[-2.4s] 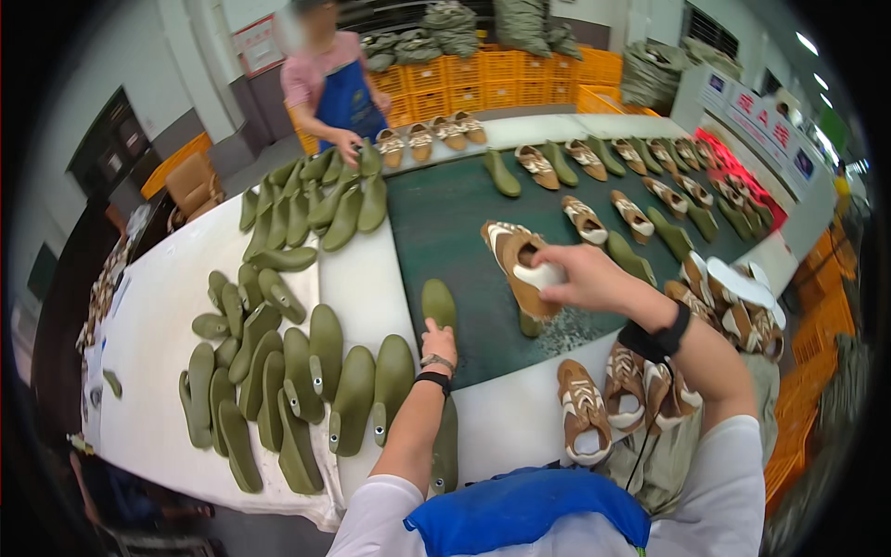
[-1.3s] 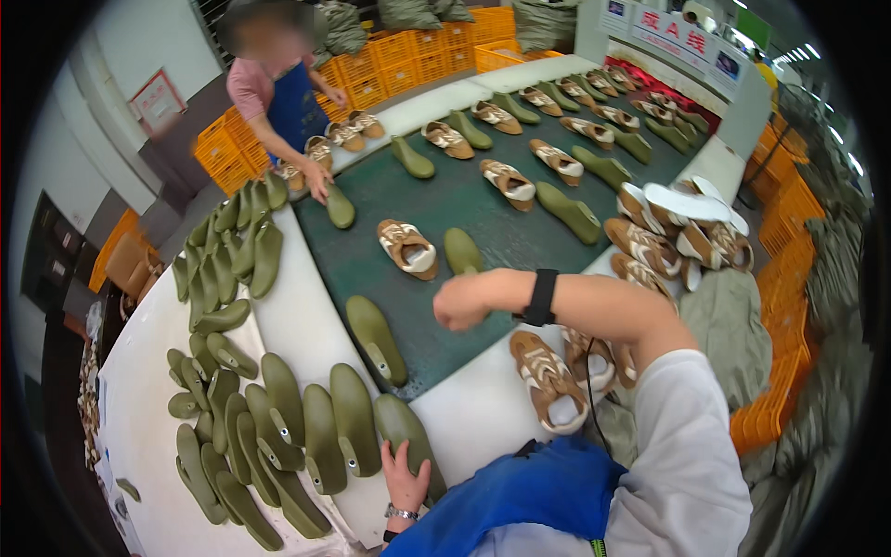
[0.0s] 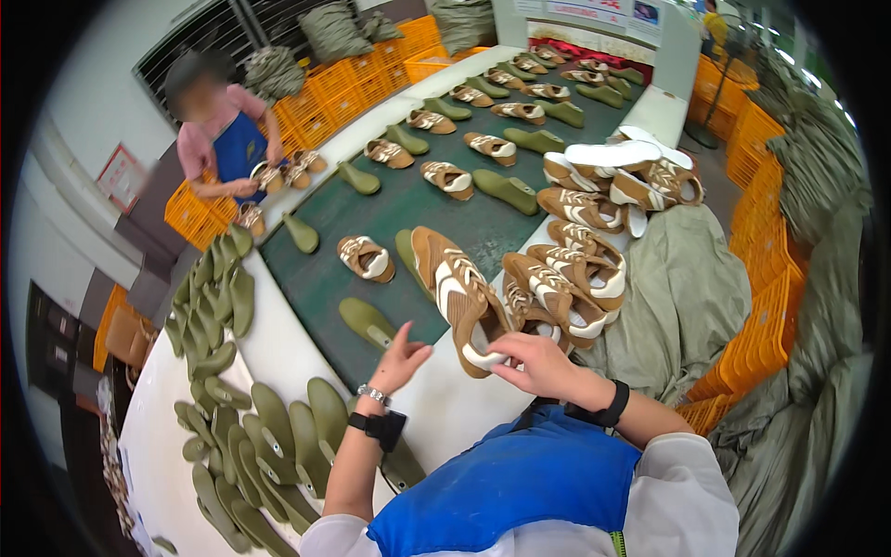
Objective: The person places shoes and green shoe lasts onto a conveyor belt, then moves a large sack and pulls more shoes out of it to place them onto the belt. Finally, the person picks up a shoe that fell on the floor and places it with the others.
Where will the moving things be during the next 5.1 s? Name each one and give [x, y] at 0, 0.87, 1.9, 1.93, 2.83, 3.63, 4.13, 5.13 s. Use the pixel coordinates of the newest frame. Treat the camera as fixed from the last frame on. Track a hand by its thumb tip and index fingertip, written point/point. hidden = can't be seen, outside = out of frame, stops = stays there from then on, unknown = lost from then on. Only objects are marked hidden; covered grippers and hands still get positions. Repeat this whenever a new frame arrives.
brown and white sneaker: [459, 299] [337, 338] [290, 301] [292, 300] [338, 271] stops
brown and white sneaker: [610, 156] [610, 156] [610, 156] [610, 156] [582, 156] [380, 301] [442, 315] [269, 329]
brown and white sneaker: hidden hidden hidden hidden hidden [640, 189] [483, 347] [239, 343]
left hand: [428, 348]/[410, 322] [407, 449]/[382, 426] [407, 472]/[390, 461] [404, 470]/[389, 458] [436, 333]/[407, 301] [344, 338]/[328, 325] [491, 376]/[487, 353] [318, 309]/[318, 285]
right hand: [495, 374]/[493, 355] [362, 364]/[361, 352] [319, 324]/[304, 314] [330, 310]/[316, 300] [623, 156]/[618, 156] [633, 251]/[626, 236] [490, 368]/[505, 345] [638, 243]/[644, 232]

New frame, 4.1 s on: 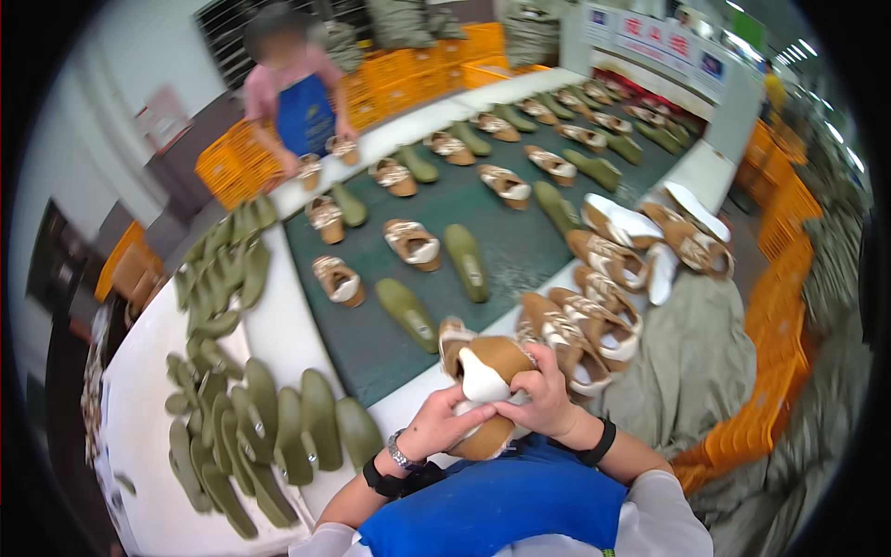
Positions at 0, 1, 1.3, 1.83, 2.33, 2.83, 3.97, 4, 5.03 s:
brown and white sneaker: [455, 345] [277, 309] [277, 309] [277, 309] [277, 309] hidden hidden hidden hidden
brown and white sneaker: [489, 387] [245, 320] [245, 320] [245, 320] [245, 320] hidden hidden hidden hidden
brown and white sneaker: [661, 272] [661, 272] [654, 264] [690, 280] [515, 312] [250, 329] stops
brown and white sneaker: [621, 221] [621, 221] [621, 221] [621, 221] [621, 221] [621, 221] [538, 270] [531, 279] [218, 312]
left hand: [489, 413]/[490, 389] [331, 303]/[335, 279] [609, 486]/[660, 459] [579, 321]/[604, 292] [476, 373]/[462, 347] [257, 364]/[239, 343] [499, 310]/[512, 295] [498, 327]/[507, 313] [232, 333]/[228, 321]
right hand: [490, 405]/[510, 388] [659, 303]/[667, 292] [631, 302]/[660, 278] [712, 290]/[710, 292] [668, 296]/[658, 289] [626, 278]/[623, 270] [534, 336]/[520, 325] [534, 345]/[524, 322] [477, 363]/[469, 347]

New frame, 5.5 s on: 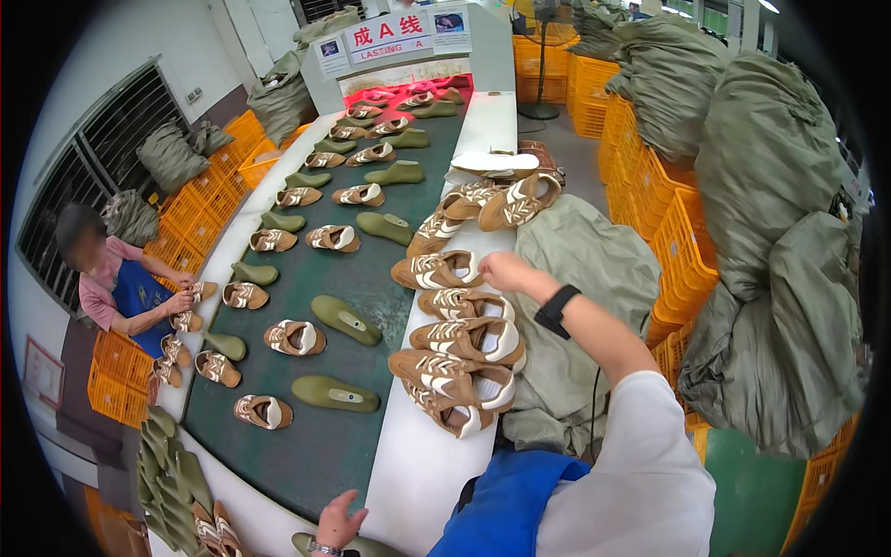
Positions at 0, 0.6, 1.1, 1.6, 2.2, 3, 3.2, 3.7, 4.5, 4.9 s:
brown and white sneaker: [439, 270] [430, 253] [361, 372] [221, 529] [227, 408] [227, 408] [227, 408] [227, 408] hidden hidden
green shoe last: outside outside outside outside outside [295, 467] [292, 469] [298, 445] stops
green shoe last: outside outside outside outside outside outside outside outside [385, 550] [366, 549]
brown and white sneaker: [452, 379] [452, 379] [452, 379] [452, 379] [452, 379] [452, 379] [452, 379] [452, 379] [439, 371] [441, 409]
left hand: [365, 513]/[353, 493] [385, 496]/[372, 477] [368, 431]/[335, 415] outside outside [312, 472]/[287, 468] [317, 484]/[293, 478] outside outside [454, 494]/[411, 462]
right hand: [486, 276]/[480, 272] [475, 279]/[471, 273] [419, 451]/[397, 444] [430, 466]/[409, 461] [434, 494]/[420, 493] [437, 476]/[426, 473] [440, 474]/[427, 471] [438, 499]/[424, 498] [475, 394]/[465, 362] [440, 381]/[439, 371]

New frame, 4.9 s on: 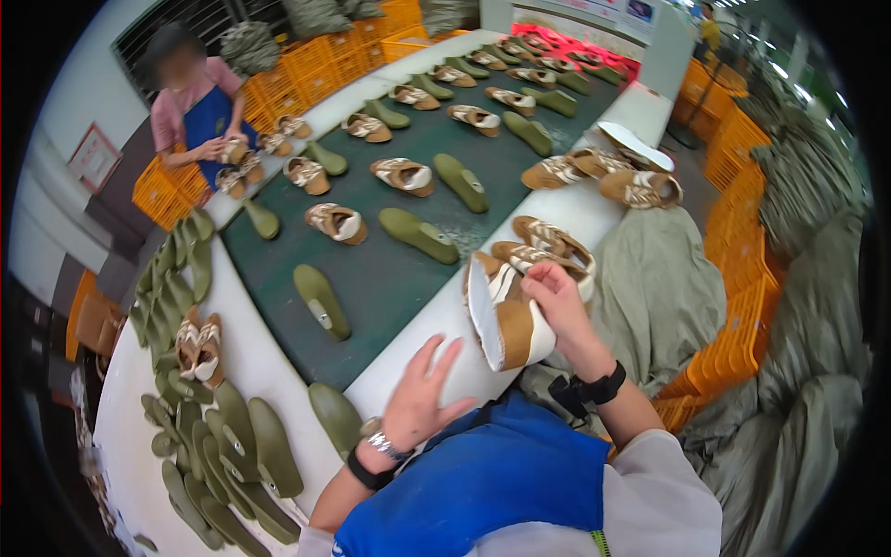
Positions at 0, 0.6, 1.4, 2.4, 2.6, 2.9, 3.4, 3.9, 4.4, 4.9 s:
brown and white sneaker: [504, 313] [265, 323] [291, 283] stops
brown and white sneaker: hidden hidden [618, 163] [594, 146] [513, 225] [383, 316] [385, 375] [409, 377] [402, 366] [402, 366]
brown and white sneaker: [640, 188] [640, 188] [651, 187] [597, 216] [544, 297] [487, 351] [435, 350] [454, 352] stops
brown and white sneaker: [557, 171] [557, 171] [557, 171] [557, 171] [557, 171] [557, 171] [557, 171] [557, 171] [559, 178] [510, 168]
left hand: [468, 400]/[454, 344] [272, 329]/[257, 327] [311, 364]/[303, 347] [458, 322]/[437, 258] [501, 341]/[470, 263] [388, 373]/[387, 331] [374, 412]/[391, 396] [406, 410]/[380, 393] [397, 415]/[368, 407] [426, 341]/[386, 308]
right hand: [521, 286]/[525, 277] [461, 323]/[454, 310] [625, 202]/[622, 174] [635, 153]/[617, 143] [562, 220]/[531, 213] [495, 275]/[466, 279] [425, 317]/[434, 303] [541, 223]/[531, 213] [576, 180]/[576, 178] [545, 219]/[556, 210]

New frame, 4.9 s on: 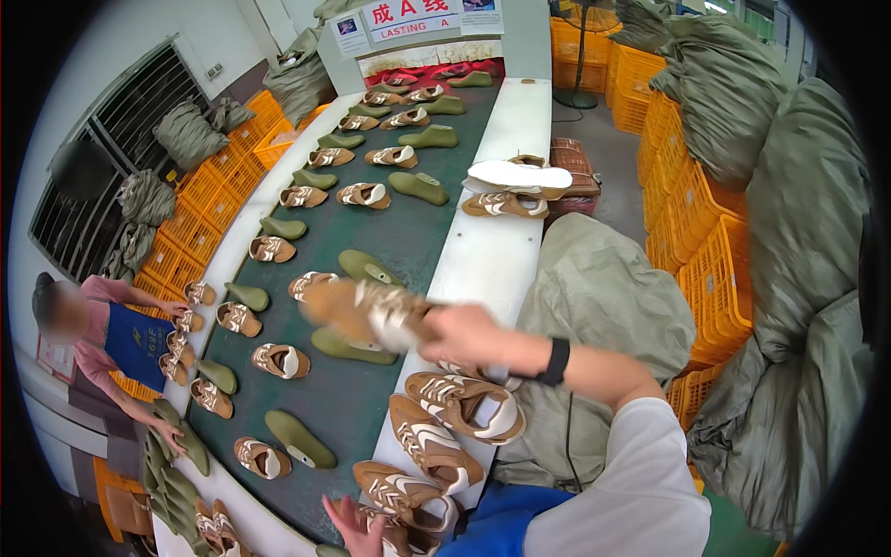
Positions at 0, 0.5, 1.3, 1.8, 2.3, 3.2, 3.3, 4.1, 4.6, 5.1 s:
green shoe last: outside outside outside outside outside outside outside outside outside [289, 498]
brown and white sneaker: [373, 315] [328, 463] [314, 549] [362, 523] [345, 542] [371, 528] [366, 528] [241, 496] [195, 448] [195, 448]
brown and white sneaker: [518, 175] [517, 180] [561, 121] [366, 481] [322, 509] [408, 478] [408, 478] [408, 478] [408, 478] [407, 495]
left hand: [375, 513]/[330, 495] [312, 480]/[322, 463] outside/[301, 545] [333, 556]/[308, 538] outside outside outside [232, 556]/[223, 554] outside [302, 508]/[293, 505]
right hand: [430, 359]/[441, 337] [547, 180]/[559, 175] [622, 165]/[608, 157] [440, 518]/[401, 464] [398, 554]/outside outside outside outside/[358, 556] outside/[361, 555] [430, 538]/[417, 531]

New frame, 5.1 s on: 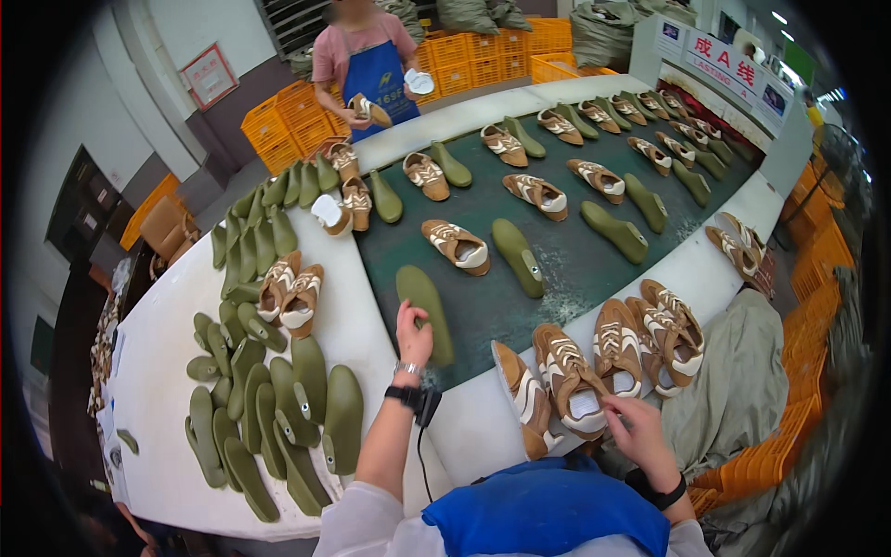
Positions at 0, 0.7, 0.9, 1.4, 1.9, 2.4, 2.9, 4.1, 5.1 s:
green shoe last: [423, 313] [455, 304] stops
brown and white sneaker: [571, 379] [564, 371] [543, 354] [396, 332] [387, 275] [412, 278] stops
brown and white sneaker: [618, 348] [618, 348] [618, 348] [618, 348] [618, 348] [618, 348] [620, 350] [606, 371] [610, 366]
left hand: [422, 332]/[419, 322] [456, 418]/[456, 399] [518, 435]/[504, 392] [404, 347]/[373, 332] [399, 318]/[387, 290] [520, 458]/[523, 426] [499, 451]/[491, 431] [503, 434]/[503, 396] [516, 428]/[503, 393]
right hand: [607, 417]/[606, 403] [578, 433]/[581, 410] [555, 435]/[555, 410] [576, 415]/[573, 394] [585, 416]/[589, 395] [563, 434]/[566, 419] [608, 401]/[610, 386] [632, 399]/[636, 384] [622, 415]/[616, 398]

